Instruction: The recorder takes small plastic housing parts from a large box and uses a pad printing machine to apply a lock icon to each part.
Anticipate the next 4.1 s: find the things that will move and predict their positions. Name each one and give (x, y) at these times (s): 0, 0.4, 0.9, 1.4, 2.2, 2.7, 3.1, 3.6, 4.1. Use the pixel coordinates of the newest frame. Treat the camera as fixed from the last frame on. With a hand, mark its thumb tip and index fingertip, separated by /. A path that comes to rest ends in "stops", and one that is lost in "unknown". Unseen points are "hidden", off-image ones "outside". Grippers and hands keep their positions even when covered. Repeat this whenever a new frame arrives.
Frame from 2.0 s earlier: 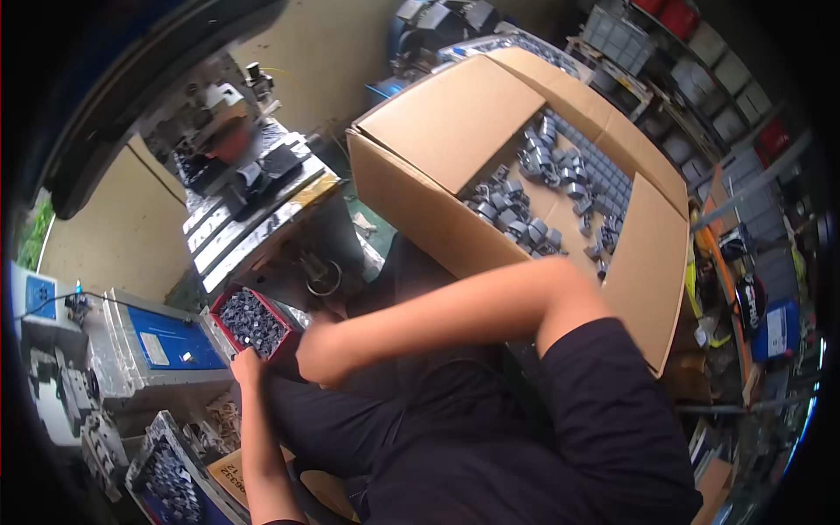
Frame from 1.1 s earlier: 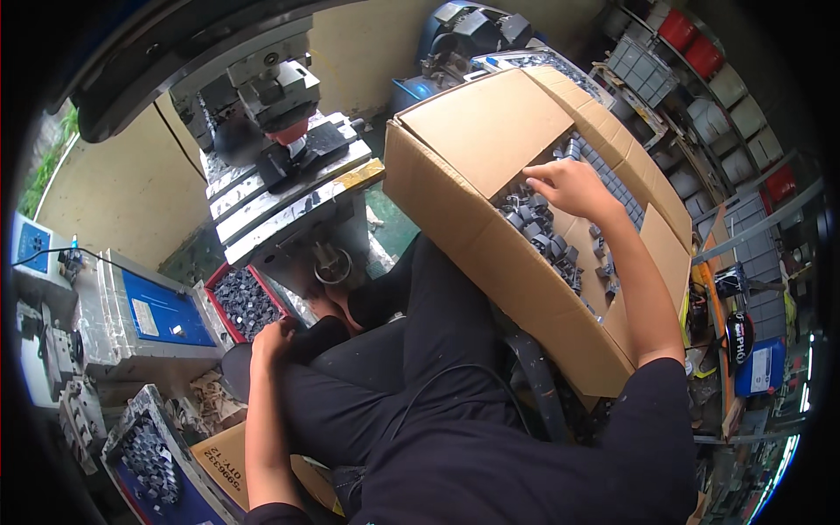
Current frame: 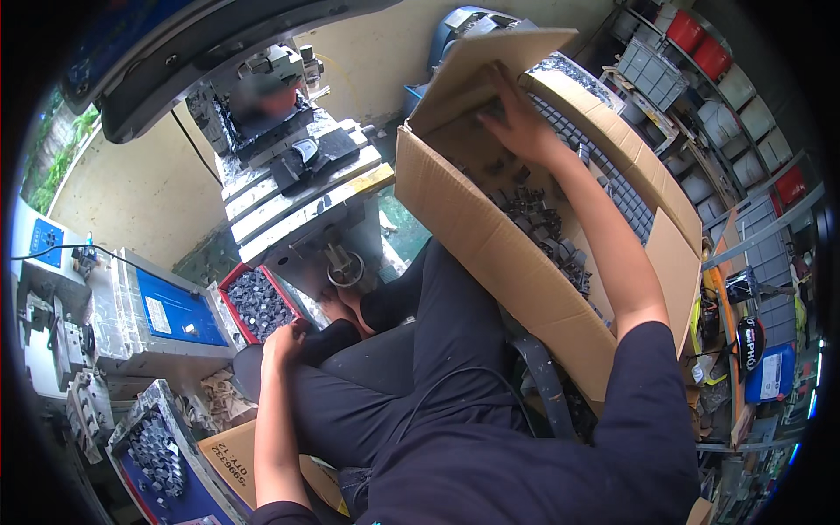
heap of grey plastic parts: (551, 217) (551, 217) (551, 217) (551, 217) (551, 217) (551, 217) (577, 205) (574, 207) (545, 190)
left hand: (305, 336)/(300, 330) (304, 334)/(298, 331) (305, 332)/(299, 325) (335, 311)/(335, 307) (330, 310)/(330, 312) (326, 311)/(328, 308) (313, 325)/(312, 323) stops
right hand: (480, 114)/(488, 69) (424, 112)/(422, 103) (514, 181)/(502, 157) (648, 272)/(651, 273) (677, 327)/(666, 333) (668, 253)/(683, 250) (652, 241)/(673, 238) (628, 229)/(641, 210) (565, 182)/(573, 159)

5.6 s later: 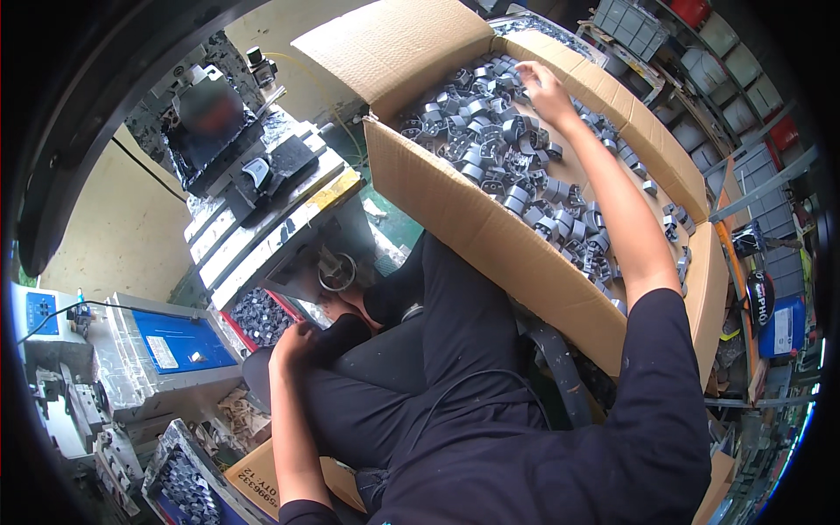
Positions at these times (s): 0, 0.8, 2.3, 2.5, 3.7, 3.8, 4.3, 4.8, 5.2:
heap of grey plastic parts: (499, 144) (483, 152) (494, 141) (487, 140) (490, 135) (490, 134) (497, 137) stops
right hand: (515, 69)/(515, 65) (480, 65)/(499, 54) (511, 78)/(543, 77) (492, 83)/(509, 69) (520, 83)/(540, 89) (519, 83)/(540, 89) (507, 85)/(513, 82) (565, 96)/(589, 104) (562, 109)/(567, 109)

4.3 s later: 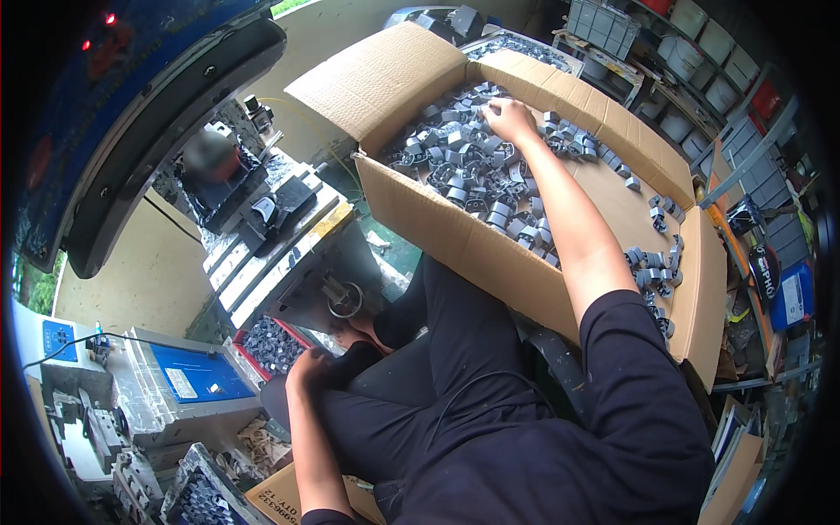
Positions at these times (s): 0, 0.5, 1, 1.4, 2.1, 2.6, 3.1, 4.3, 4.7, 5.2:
heap of grey plastic parts: (479, 157) (483, 156) (480, 155) (485, 156) (485, 156) (478, 155) (489, 151) (493, 170) stops
right hand: (480, 106)/(486, 102) (537, 108)/(562, 112) (536, 120)/(542, 120) (569, 123)/(566, 112) (587, 112)/(584, 117) (557, 129)/(567, 118) (568, 118)/(565, 116) (630, 150)/(633, 153) (655, 148)/(649, 155) (675, 190)/(672, 191)

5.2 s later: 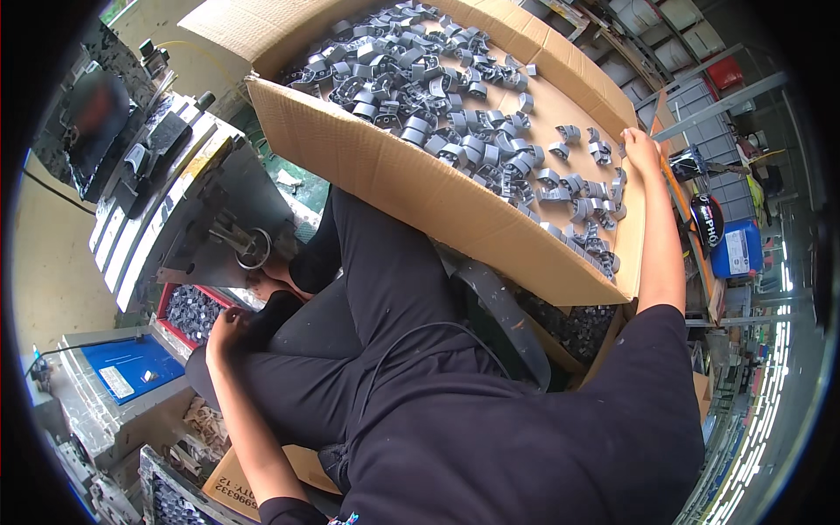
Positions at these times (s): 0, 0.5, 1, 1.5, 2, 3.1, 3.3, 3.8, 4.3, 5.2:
heap of grey plastic parts: (420, 92) (420, 92) (420, 92) (420, 92) (420, 92) (442, 110) (446, 111) (446, 109) (447, 107) (409, 82)
right hand: (623, 130)/(620, 131) (625, 149)/(624, 143) (627, 148)/(624, 146) (628, 148)/(625, 145) (638, 138)/(641, 133) (587, 205)/(600, 227) (590, 203)/(599, 231) (570, 180)/(564, 213) (562, 159)/(537, 177) (462, 95)/(444, 104)

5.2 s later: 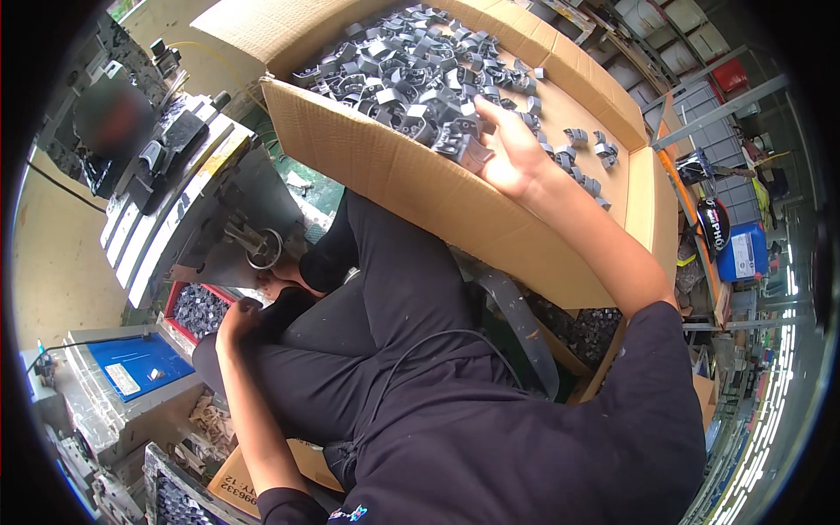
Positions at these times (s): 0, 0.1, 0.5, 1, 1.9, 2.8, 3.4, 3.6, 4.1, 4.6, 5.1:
heap of grey plastic parts: (420, 85) (412, 81) (402, 67) (382, 60) (420, 66) (429, 73) (409, 63) (406, 59) (396, 57) (391, 58) (379, 47)
right hand: (473, 99)/(456, 108) (462, 87)/(445, 97) (414, 33)/(400, 43) outside/(393, 12) (618, 121)/(614, 121) (493, 186)/(497, 132) (428, 93)/(439, 62) (416, 66)/(429, 41) (399, 51)/(410, 24) (390, 34)/(408, 7) (394, 25)/(410, 3)

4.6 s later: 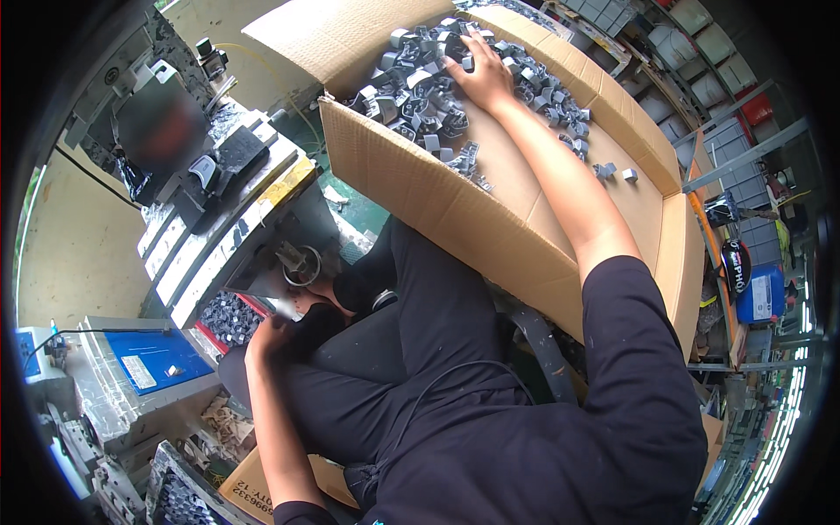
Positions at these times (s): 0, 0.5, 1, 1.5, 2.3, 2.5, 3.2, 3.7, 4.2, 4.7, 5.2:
grey plastic housing part: (203, 169) (203, 169) (203, 169) (203, 169) (203, 169) (203, 169) (284, 399) (289, 389) (293, 383) stops
grey plastic housing part: hidden hidden (484, 53) (491, 58) (494, 56) (506, 54) (281, 108) (233, 152) (210, 161) (213, 162) hidden
left hand: (287, 327)/(287, 324) (291, 328)/(290, 328) (289, 329)/(290, 329) (290, 326)/(292, 322) (205, 205)/(175, 181) (222, 189)/(185, 168) (275, 413)/(283, 361) (282, 397)/(283, 374) (287, 392)/(288, 370) stops
right hand: (440, 62)/(458, 34) (445, 53)/(461, 31) (475, 48)/(478, 36) (485, 53)/(483, 40) (486, 49)/(490, 41) (489, 41)/(494, 41) (312, 100)/(253, 78) (239, 138)/(226, 125) (229, 158)/(208, 149) (239, 176)/(220, 156) (266, 263)/(236, 256)

